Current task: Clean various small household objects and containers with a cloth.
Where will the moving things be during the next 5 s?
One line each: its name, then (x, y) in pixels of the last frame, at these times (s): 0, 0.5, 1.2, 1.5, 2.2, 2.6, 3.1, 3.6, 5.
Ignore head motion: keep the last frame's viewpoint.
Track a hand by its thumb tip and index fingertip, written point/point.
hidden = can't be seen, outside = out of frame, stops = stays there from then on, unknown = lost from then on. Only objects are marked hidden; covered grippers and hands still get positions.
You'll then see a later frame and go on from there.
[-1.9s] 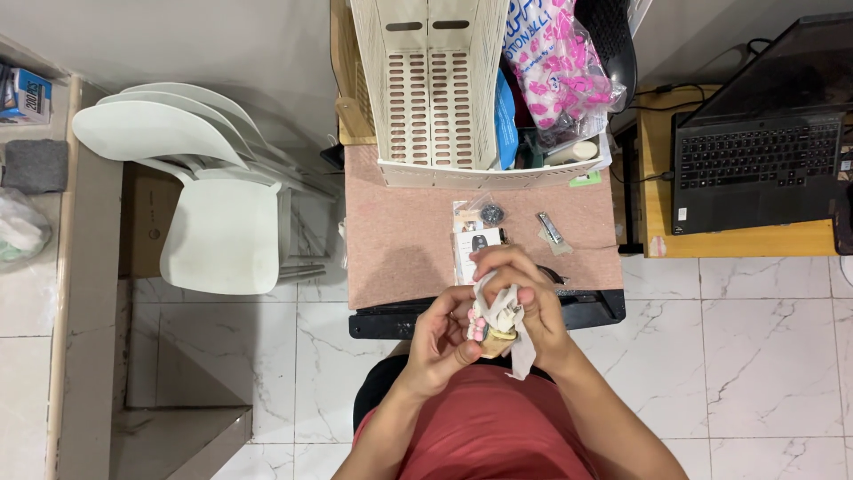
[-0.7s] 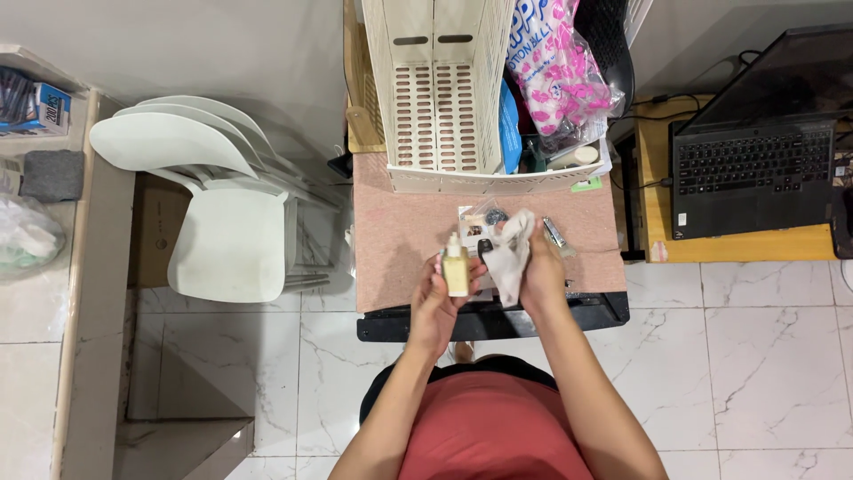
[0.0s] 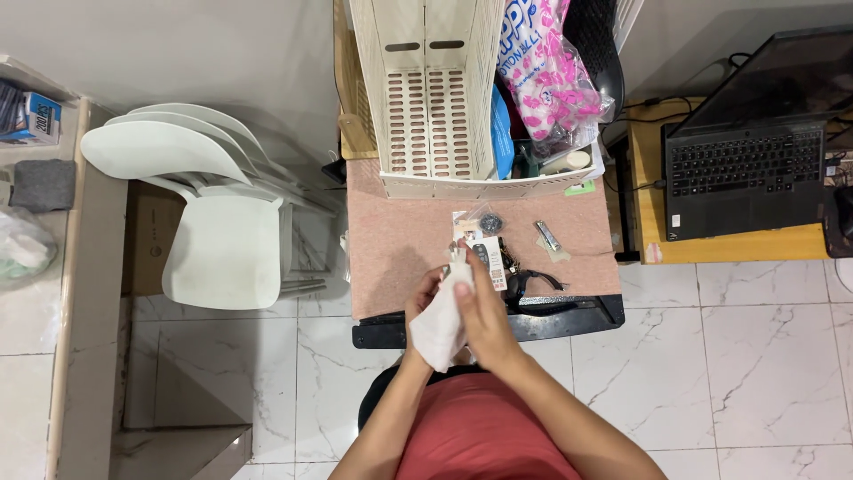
white cleaning cloth: (441, 324) (532, 287) (453, 339) (455, 336) (529, 303) (472, 312) (487, 314) (484, 319) (431, 359)
decorated cream USB charger: (457, 261) (459, 287) (452, 302) (455, 302) (462, 301) (457, 289) (468, 297) hidden (356, 349)
left hand: (455, 288)/(452, 269) (440, 295)/(462, 271) (442, 300)/(463, 273) (448, 301)/(469, 285) (438, 303)/(467, 281) (449, 308)/(467, 275) (475, 317)/(479, 286) (478, 322)/(477, 293) (369, 355)/(361, 331)
right hand: (459, 284)/(468, 242) (527, 245)/(491, 240) (449, 325)/(450, 289) (466, 316)/(450, 302) (555, 269)/(512, 257) (481, 308)/(482, 263) (502, 272)/(474, 272) (474, 288)/(468, 281) (440, 321)/(423, 319)

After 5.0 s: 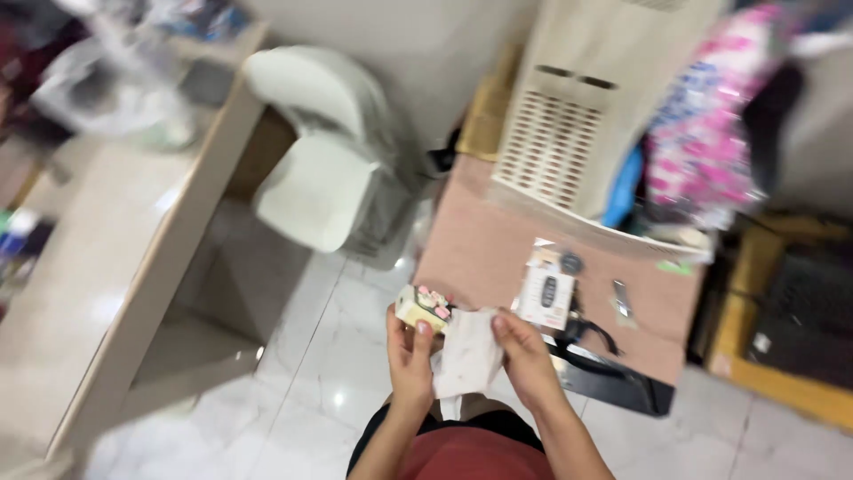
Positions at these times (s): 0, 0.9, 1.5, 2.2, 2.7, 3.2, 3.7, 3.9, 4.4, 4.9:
white cleaning cloth: (468, 355) (174, 327) (84, 286) (112, 196) (91, 196) (32, 237) (111, 285) (221, 323) (473, 424) (610, 446)
decorated cream USB charger: (424, 309) (84, 364) outside (70, 204) (47, 199) stops
left hand: (426, 321)/(423, 299) (131, 364)/(121, 354) (26, 293)/(8, 299) (68, 256)/(48, 263) (54, 256)/(45, 260) (31, 250)/(29, 237) (113, 277)/(120, 278) (205, 304)/(209, 300) (453, 398)/(458, 375) (528, 309)/(547, 248)
right hand: (490, 324)/(474, 316) (163, 285)/(159, 314) (47, 280)/(63, 286) (86, 204)/(93, 194) (71, 198)/(73, 185) (10, 237)/(12, 215) (90, 289)/(120, 246) (225, 332)/(242, 309) (476, 437)/(497, 412) (622, 462)/(635, 434)

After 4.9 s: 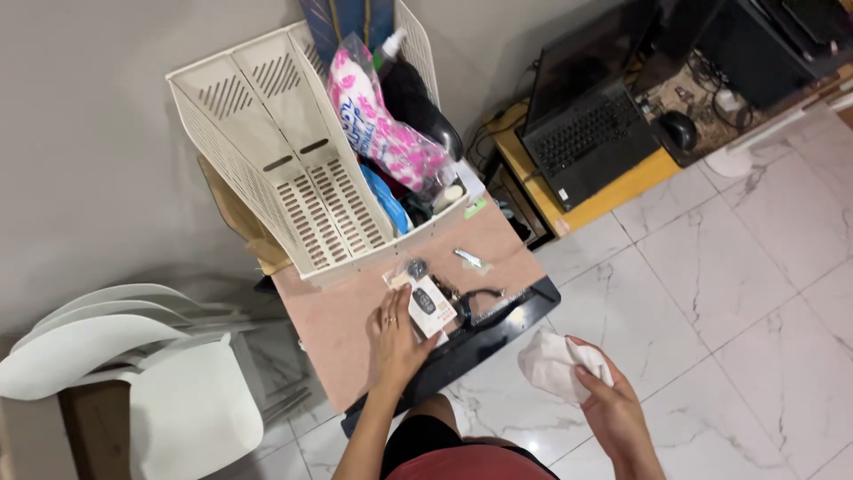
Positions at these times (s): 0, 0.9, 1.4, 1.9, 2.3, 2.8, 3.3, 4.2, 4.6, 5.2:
white cleaning cloth: (562, 367) (478, 291) (563, 297) (524, 388) outside outside outside outside outside outside
small white box with remote picture: (428, 305) (475, 330) (527, 348) (513, 433) outside outside outside outside outside outside
left hand: (436, 336)/(403, 287) (520, 359)/(484, 344) (571, 389)/(467, 386) (579, 472)/(428, 435) outside outside outside outside outside outside
right hand: (576, 369)/(566, 341) (502, 335)/(480, 299) (595, 306)/(569, 301) (591, 394)/(550, 398) outside outside outside outside outside outside

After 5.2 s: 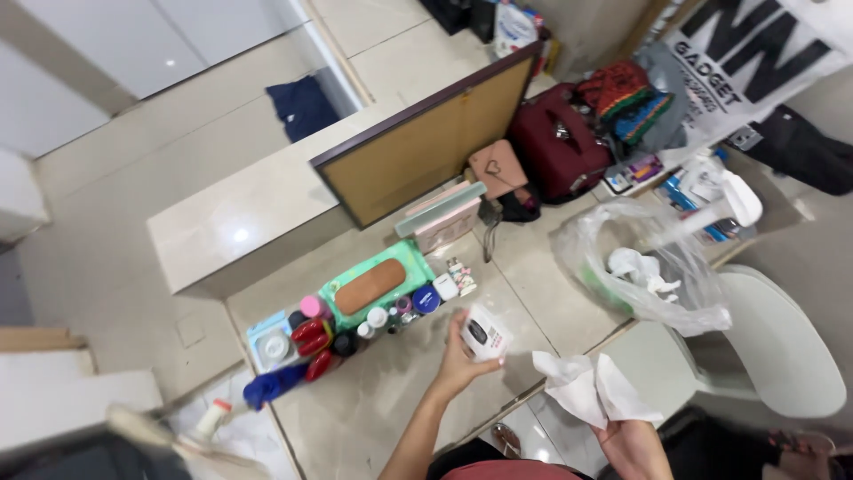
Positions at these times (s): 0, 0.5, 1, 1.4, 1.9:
white cleaning cloth: (590, 388) (608, 421) (593, 423) (596, 427) (601, 431)
small white box with remote picture: (485, 333) (439, 248) (438, 243) stops
left hand: (499, 361)/(469, 311) (437, 270)/(446, 244) (434, 265)/(443, 239) (439, 250)/(421, 245) (450, 261)/(419, 253)
right hand: (620, 385)/(601, 372) (637, 418)/(620, 405) (634, 415)/(618, 403) (636, 421)/(621, 408) (636, 426)/(618, 409)

